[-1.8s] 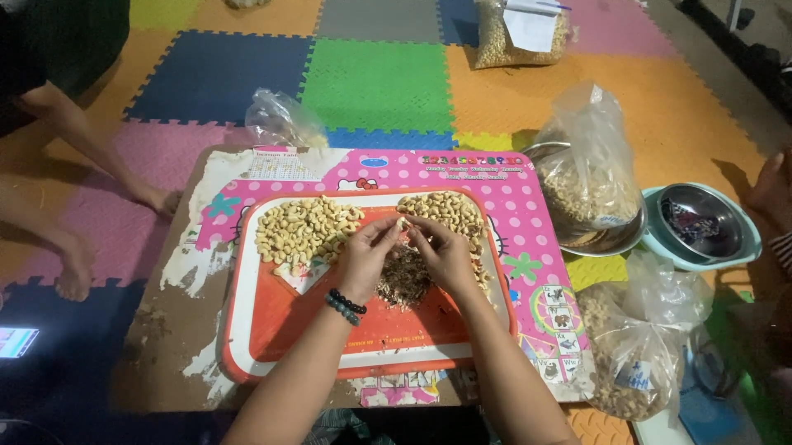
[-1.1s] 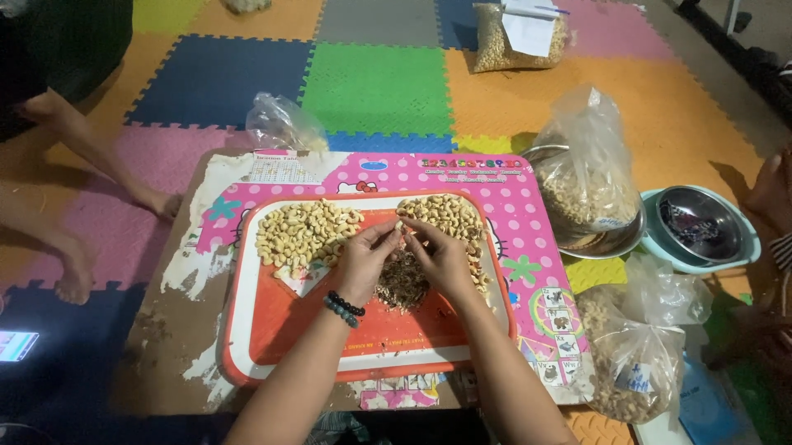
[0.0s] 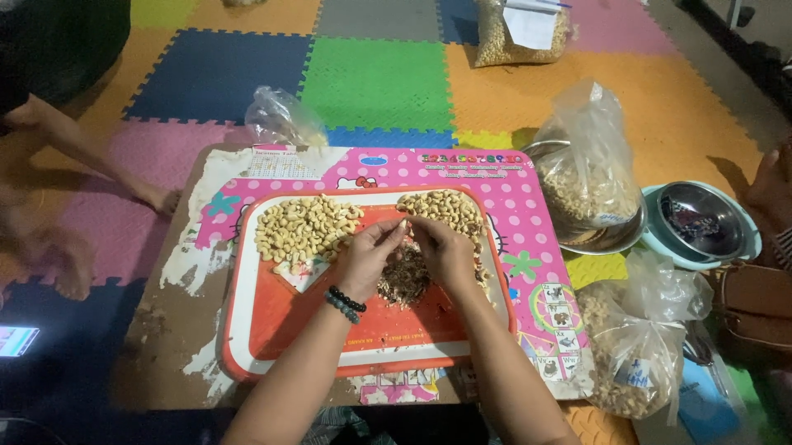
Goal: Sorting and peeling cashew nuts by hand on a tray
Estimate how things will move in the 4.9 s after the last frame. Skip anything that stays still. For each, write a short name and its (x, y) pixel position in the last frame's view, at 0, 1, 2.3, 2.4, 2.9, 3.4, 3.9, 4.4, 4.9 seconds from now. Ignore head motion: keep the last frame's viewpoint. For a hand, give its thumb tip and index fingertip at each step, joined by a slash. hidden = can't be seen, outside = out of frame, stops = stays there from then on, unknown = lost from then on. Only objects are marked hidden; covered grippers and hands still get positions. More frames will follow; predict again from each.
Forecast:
pale cashew nut: (406, 222) (369, 208) hidden hidden hidden hidden hidden hidden hidden
left hand: (404, 227)/(403, 223) (374, 213)/(369, 200) (409, 225)/(410, 220) (412, 220)/(408, 224) (408, 226)/(398, 221) (408, 231)/(408, 234) (404, 229)/(404, 229) (405, 233)/(405, 226) (401, 231)/(405, 221)
right hand: (418, 227)/(410, 216) (435, 221)/(433, 203) (437, 236)/(441, 212) (438, 237)/(443, 212) (421, 234)/(427, 197) (414, 233)/(419, 201) (423, 223)/(434, 198) (412, 233)/(425, 197) (409, 235)/(431, 192)

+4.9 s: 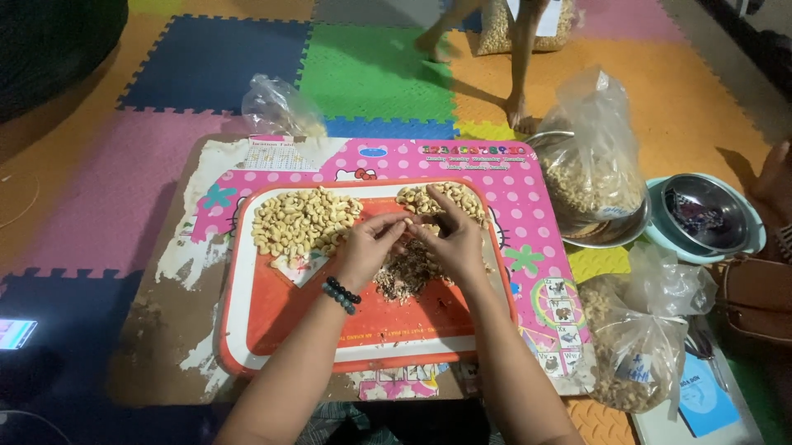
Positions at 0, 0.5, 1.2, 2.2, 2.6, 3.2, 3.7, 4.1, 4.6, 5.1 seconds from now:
small peeling knife: (442, 220) (440, 220) (441, 218) (429, 224) stops
left hand: (401, 225)/(404, 215) (398, 220)/(398, 210) (344, 196)/(341, 180) (392, 217)/(392, 214) (391, 213)/(394, 211) (398, 221)/(395, 208) (399, 222)/(397, 215) stops
right hand: (409, 229)/(431, 186) (412, 226)/(436, 181) (430, 223)/(432, 185) (408, 226)/(418, 184) (406, 231)/(400, 209) (406, 229)/(402, 206) (409, 230)/(404, 213) (415, 222)/(409, 213) (407, 227)/(404, 211) (414, 223)/(408, 208)

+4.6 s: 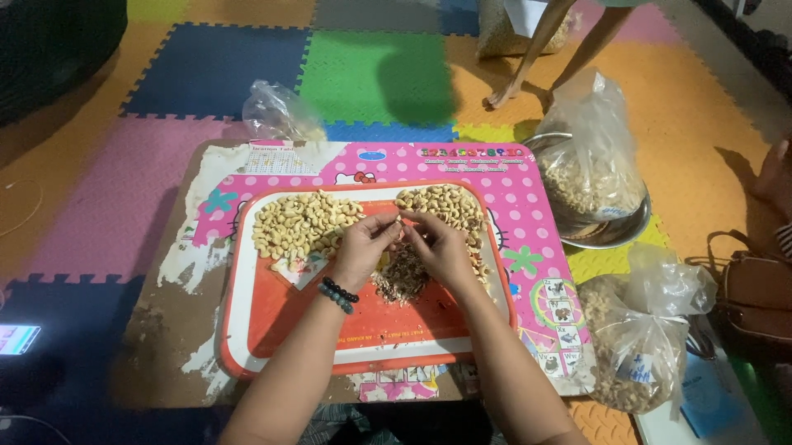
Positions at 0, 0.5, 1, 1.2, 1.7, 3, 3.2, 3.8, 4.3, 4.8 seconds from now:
small peeling knife: (423, 231) (424, 228) (422, 235) (420, 234) (423, 235) (422, 230) (423, 232) (419, 233) (416, 234) (404, 228)
left hand: (399, 225)/(397, 216) (398, 226)/(398, 216) (389, 213)/(392, 213) (388, 213)/(392, 215) (393, 220)/(394, 218) (393, 224)/(392, 217) stops

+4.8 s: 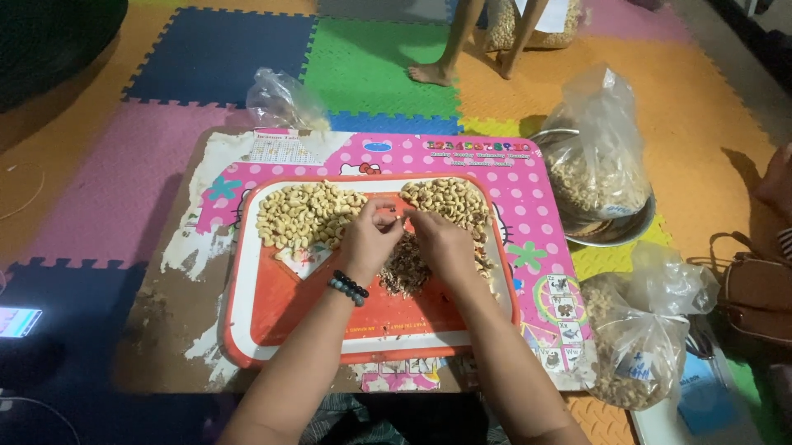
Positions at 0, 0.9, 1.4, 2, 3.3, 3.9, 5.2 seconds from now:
small peeling knife: (410, 222) (419, 220) (425, 218) (426, 223) (427, 223) (427, 221) hidden

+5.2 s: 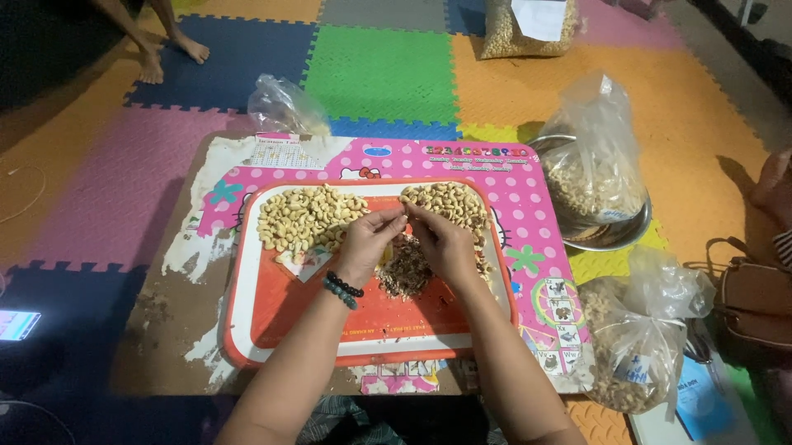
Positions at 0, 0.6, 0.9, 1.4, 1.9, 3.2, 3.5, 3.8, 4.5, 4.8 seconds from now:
pale cashew nut: (405, 214) (405, 214) (405, 211) (406, 211) (403, 208) (404, 217) (404, 217) (365, 200) hidden hidden
small peeling knife: hidden hidden (423, 222) (427, 222) (424, 225) (429, 227) (429, 226) (453, 218) stops
left hand: (406, 219)/(402, 211) (403, 217)/(402, 215) (402, 215)/(401, 212) (400, 211)/(401, 213) (400, 214)/(398, 207) (398, 218)/(399, 214) (399, 217)/(400, 214) (365, 205)/(362, 201) (427, 243)/(428, 220) (419, 235)/(408, 213)
right hand: (418, 222)/(411, 204) (419, 219)/(411, 204) (413, 223)/(408, 203) (418, 219)/(415, 204) (414, 222)/(408, 207) (417, 222)/(411, 210) (417, 225)/(411, 211) (443, 221)/(444, 195) (446, 232)/(449, 200) (441, 224)/(445, 196)

